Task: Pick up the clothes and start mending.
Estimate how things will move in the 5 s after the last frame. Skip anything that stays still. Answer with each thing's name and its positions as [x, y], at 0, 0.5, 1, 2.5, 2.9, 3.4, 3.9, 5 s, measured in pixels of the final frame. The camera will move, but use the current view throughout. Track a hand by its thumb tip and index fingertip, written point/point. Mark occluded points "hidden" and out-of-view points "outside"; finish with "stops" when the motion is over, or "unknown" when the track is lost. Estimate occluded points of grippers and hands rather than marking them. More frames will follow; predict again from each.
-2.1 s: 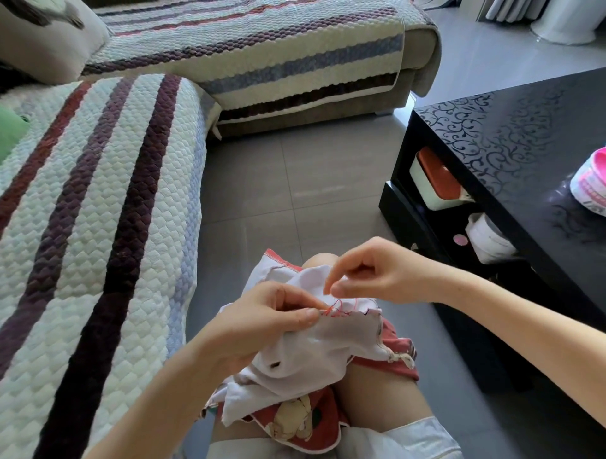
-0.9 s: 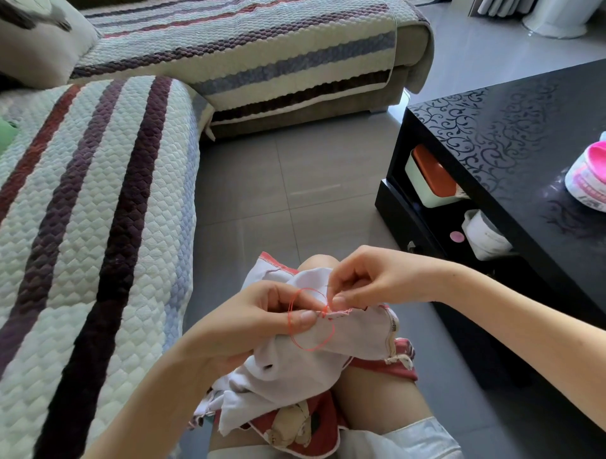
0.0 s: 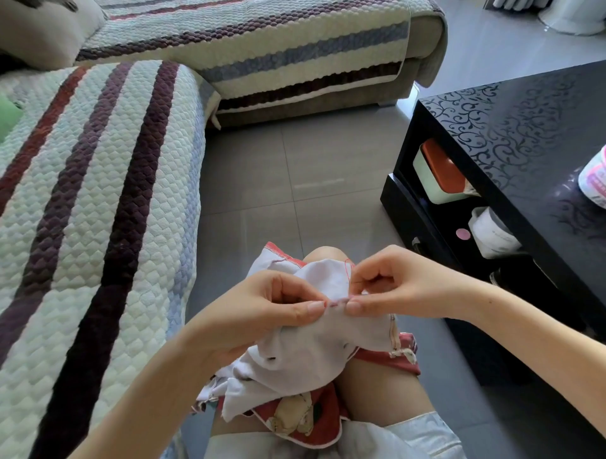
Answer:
sewing needle with red thread: [348, 279] [358, 303] [347, 309] [348, 306] [349, 305] [350, 296] [350, 290] [333, 294]
left hand: [326, 310]/[335, 316] [334, 307]/[334, 321] [331, 307]/[336, 314] [349, 309]/[350, 317] [344, 306]/[349, 317] [346, 299]/[351, 307] [335, 287]/[346, 308] [321, 312]/[337, 316]
right hand: [336, 310]/[357, 314] [358, 308]/[368, 313] [368, 317]/[363, 324] [360, 315]/[355, 316] [357, 312]/[359, 316] [350, 296]/[344, 286] [357, 242]/[362, 253] [335, 285]/[347, 293]

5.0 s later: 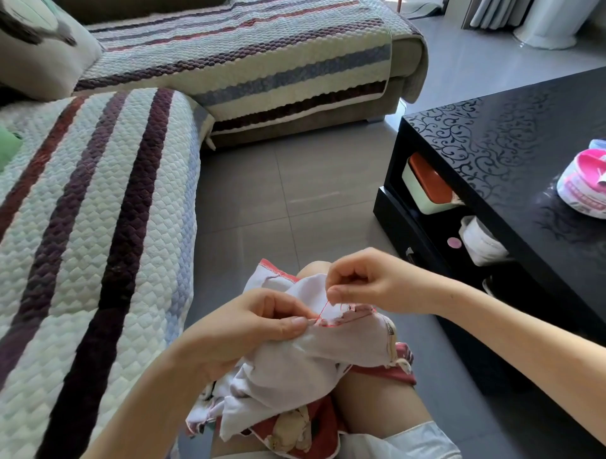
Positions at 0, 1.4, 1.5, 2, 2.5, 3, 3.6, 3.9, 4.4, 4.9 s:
sewing needle with red thread: [324, 308] [332, 290] [332, 298] [349, 315] [342, 317] [338, 318] [339, 319] [337, 323] [341, 319] [340, 316]
left hand: [311, 325]/[327, 329] [316, 323]/[331, 327] [317, 320]/[331, 326] [327, 322]/[331, 332] [327, 319]/[331, 328] [330, 317]/[331, 326] [331, 320]/[334, 328] [340, 323]/[342, 331] [332, 318]/[340, 328] [337, 317]/[342, 327]
right hand: [325, 298]/[337, 305] [327, 270]/[323, 272] [324, 285]/[315, 287] [341, 328]/[372, 334] [358, 320]/[364, 332] [351, 320]/[356, 332] [350, 324]/[353, 334] [343, 325]/[353, 335] [344, 320]/[345, 328] [342, 321]/[346, 328]

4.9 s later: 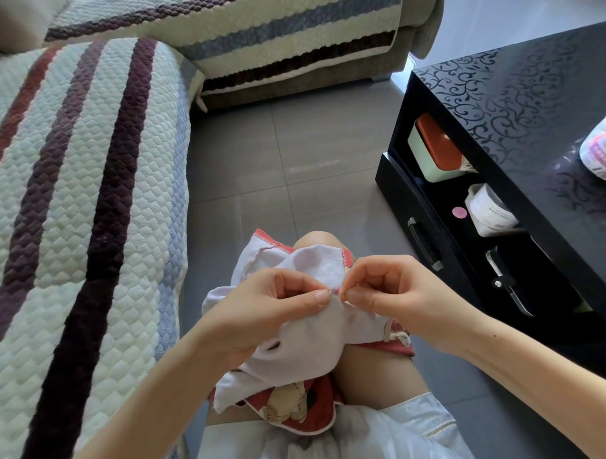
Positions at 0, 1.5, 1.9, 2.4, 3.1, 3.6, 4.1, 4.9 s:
white and red garment: [301, 343] [299, 339] [296, 337] [298, 339] [292, 346] [291, 348] [290, 349] [296, 352]
sewing needle with red thread: [338, 292] [375, 208] [414, 228] [324, 290] [375, 196] [323, 289] [329, 255] [333, 289]
left hand: [334, 294]/[340, 305] [315, 279]/[316, 286] [326, 297]/[314, 307] [336, 297]/[323, 307] [340, 318]/[335, 324] [337, 315]/[335, 328] [347, 317]/[341, 325] [335, 300]/[345, 310]
right hand: [340, 297]/[343, 305] [372, 198]/[384, 201] [424, 169]/[421, 172] [316, 278]/[318, 288] [377, 195]/[379, 190] [316, 275]/[334, 286] [320, 236]/[316, 235] [341, 285]/[321, 291]

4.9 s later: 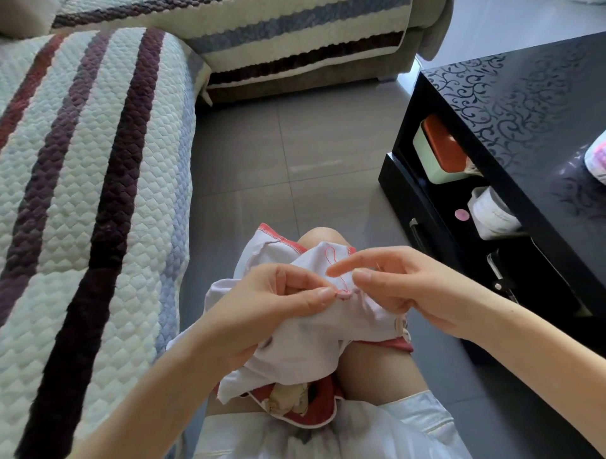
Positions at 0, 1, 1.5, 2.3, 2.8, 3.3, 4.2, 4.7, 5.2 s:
white and red garment: [303, 343] [318, 363] [314, 329] [313, 336] [315, 331] [313, 321] [311, 326] stops
sewing needle with red thread: [341, 282] [339, 258] [360, 266] [367, 267] [413, 255] [404, 258] [383, 266] [353, 290] [351, 297]
left hand: [344, 292]/[353, 303] [400, 330]/[400, 326] [326, 246]/[343, 272] [367, 278]/[360, 305] [347, 286]/[352, 298] [324, 272]/[333, 273] [340, 302]/[342, 307] [342, 297]/[339, 303] [345, 299]/[345, 299]
right hand: [349, 278]/[328, 284] [313, 231]/[332, 241] [362, 292]/[390, 304] [379, 296]/[403, 304] [376, 321]/[408, 322] [375, 307]/[410, 307] [381, 260]/[369, 262] [377, 292]/[377, 308] [375, 304]/[375, 318]

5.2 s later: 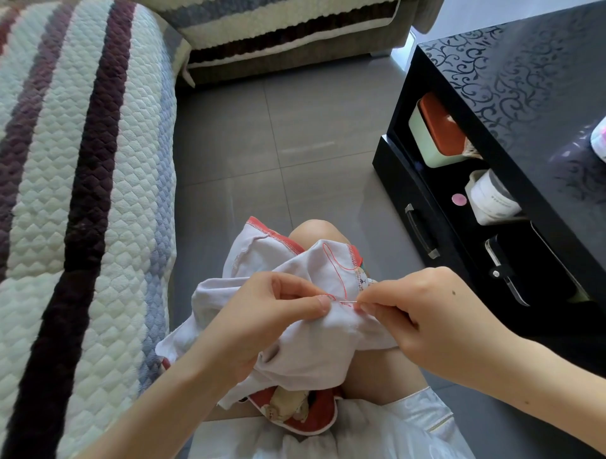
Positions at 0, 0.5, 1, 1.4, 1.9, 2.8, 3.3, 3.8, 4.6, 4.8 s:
white and red garment: [305, 341] [308, 346] [308, 344] [308, 344] [307, 345] [310, 351] [294, 357] [294, 347] stops
sewing needle with red thread: [347, 302] [346, 302] [348, 300] [348, 298] [355, 299] [341, 276] [438, 189] [330, 291] [330, 291] [336, 273]
left hand: [341, 305]/[341, 306] [342, 305]/[352, 312] [335, 302]/[350, 312] [338, 297]/[351, 305] [341, 301]/[350, 318] [335, 295]/[346, 307] [326, 305]/[331, 321] [337, 290]/[339, 307] [331, 294]/[340, 309] [329, 287]/[337, 304]
right hand: [374, 309]/[374, 324] [379, 316]/[387, 332] [363, 306]/[344, 309] [360, 303]/[352, 317] [373, 302]/[378, 312] [348, 222]/[343, 236] [459, 115]/[454, 119] [318, 279]/[325, 290] [315, 280]/[323, 293] [318, 253]/[333, 261]

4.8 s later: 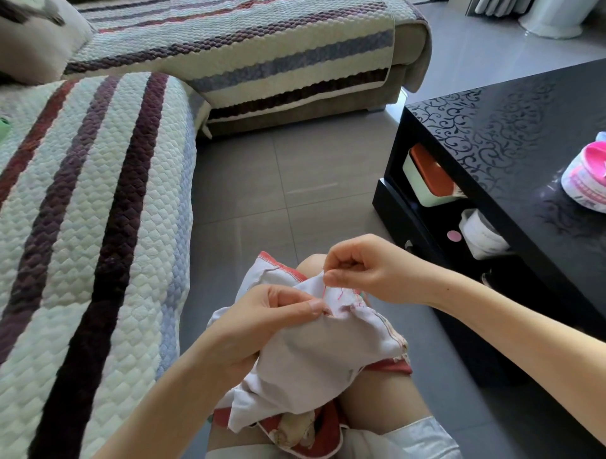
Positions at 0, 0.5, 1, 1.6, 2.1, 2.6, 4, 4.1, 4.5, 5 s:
white and red garment: [305, 355] [304, 355] [302, 361] [307, 360] [302, 371] [303, 359] [298, 356] [298, 357] [300, 348] [296, 347]
sewing needle with red thread: [337, 295] [338, 297] [355, 330] [353, 303] [367, 291] [373, 282] [337, 287] [341, 296] [337, 204] [321, 293]
left hand: [331, 303]/[338, 318] [321, 310]/[328, 312] [323, 318]/[322, 321] [326, 277]/[336, 309] [342, 334]/[347, 327] [344, 311]/[348, 308] [330, 318]/[326, 314] [325, 320]/[326, 319] [322, 302]/[322, 313] [315, 312]/[314, 309]
right hand: [322, 279]/[334, 284] [324, 305]/[322, 302] [338, 314]/[347, 321] [324, 316]/[339, 326] [327, 319]/[331, 319] [340, 264]/[325, 252] [328, 259]/[333, 271] [339, 275]/[339, 288] [352, 201]/[337, 181] [334, 284]/[333, 294]

